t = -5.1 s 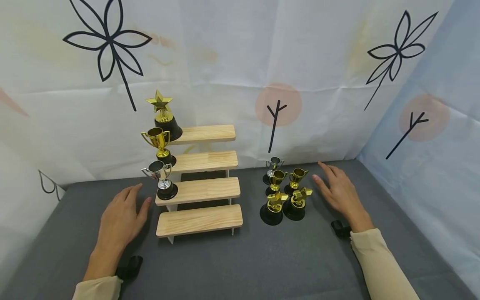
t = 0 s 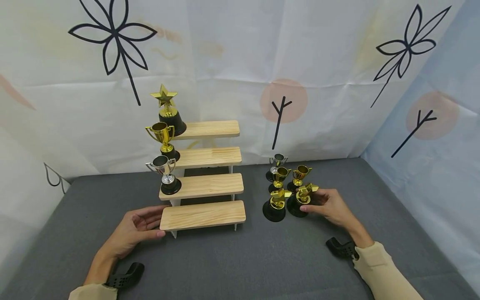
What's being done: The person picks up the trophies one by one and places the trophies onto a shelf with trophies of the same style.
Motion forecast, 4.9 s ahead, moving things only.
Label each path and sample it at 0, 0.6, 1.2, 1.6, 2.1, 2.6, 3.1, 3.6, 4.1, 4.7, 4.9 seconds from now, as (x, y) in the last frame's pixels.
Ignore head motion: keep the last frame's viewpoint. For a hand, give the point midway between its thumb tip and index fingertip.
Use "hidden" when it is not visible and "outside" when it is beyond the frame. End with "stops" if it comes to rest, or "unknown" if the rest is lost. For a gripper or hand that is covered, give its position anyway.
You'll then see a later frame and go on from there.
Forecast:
gold star trophy with black base: (302, 199) (310, 194) (314, 189) (318, 185) (320, 179) (319, 169) (310, 157) (300, 149) (290, 140) (278, 129) (276, 125)
right hand: (301, 201) (308, 196) (312, 191) (316, 186) (317, 179) (316, 168) (308, 159) (296, 152) (288, 142) (275, 131) (273, 128)

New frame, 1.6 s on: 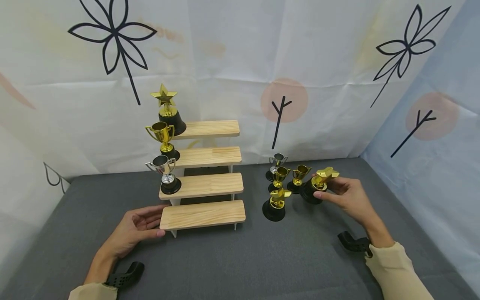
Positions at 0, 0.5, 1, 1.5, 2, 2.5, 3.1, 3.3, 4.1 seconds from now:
gold star trophy with black base: (317, 185) (320, 179) (319, 168) (310, 157) (300, 149) (290, 140) (278, 129) (276, 125) (259, 112)
right hand: (316, 186) (317, 179) (316, 168) (307, 159) (296, 151) (288, 142) (275, 131) (273, 128) (255, 116)

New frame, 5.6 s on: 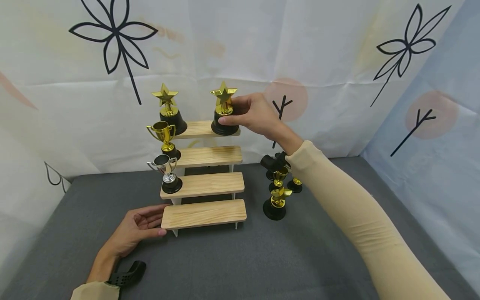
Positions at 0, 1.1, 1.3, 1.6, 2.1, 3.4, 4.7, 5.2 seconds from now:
gold star trophy with black base: (224, 110) (215, 111) (214, 111) (213, 112) (210, 111) (202, 111) (198, 112) (198, 111)
right hand: (220, 111) (210, 111) (210, 112) (208, 113) (205, 112) (198, 111) stops

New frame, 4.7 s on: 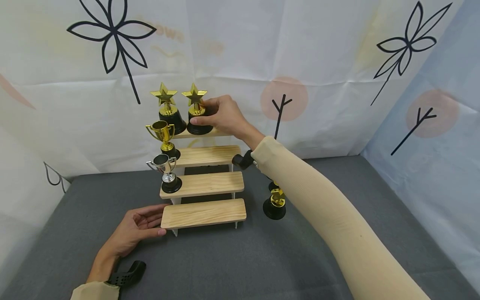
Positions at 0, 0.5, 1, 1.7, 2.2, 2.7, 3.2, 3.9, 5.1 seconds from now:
right hand: (193, 111) (194, 110) (205, 107) (221, 111) (232, 119) (242, 129) (255, 140) (269, 151) (290, 168)

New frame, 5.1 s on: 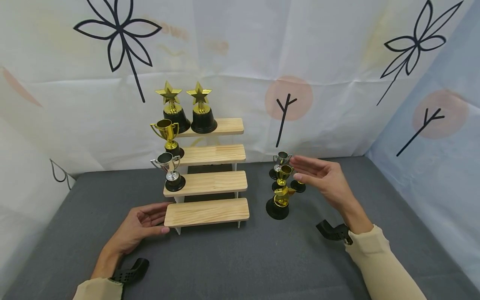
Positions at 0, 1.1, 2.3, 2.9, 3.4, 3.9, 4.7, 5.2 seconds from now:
gold star trophy with black base: (281, 203) (281, 203) (280, 203) (280, 203) (280, 203) (280, 202) (281, 197) (283, 191)
right hand: (294, 168) (291, 184) (281, 198) (280, 203) (279, 204) (278, 204) (279, 198) (281, 193)

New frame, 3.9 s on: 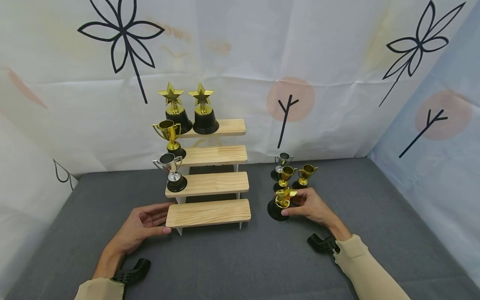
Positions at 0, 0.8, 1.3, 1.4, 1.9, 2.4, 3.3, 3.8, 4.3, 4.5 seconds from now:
gold star trophy with black base: (281, 203) (282, 198) (284, 192) (285, 191) (287, 187) (289, 181) (289, 172) (288, 165) (286, 159) (284, 156)
right hand: (280, 205) (281, 199) (283, 194) (283, 192) (284, 188) (287, 183) (287, 174) (286, 168) (283, 161) (282, 159)

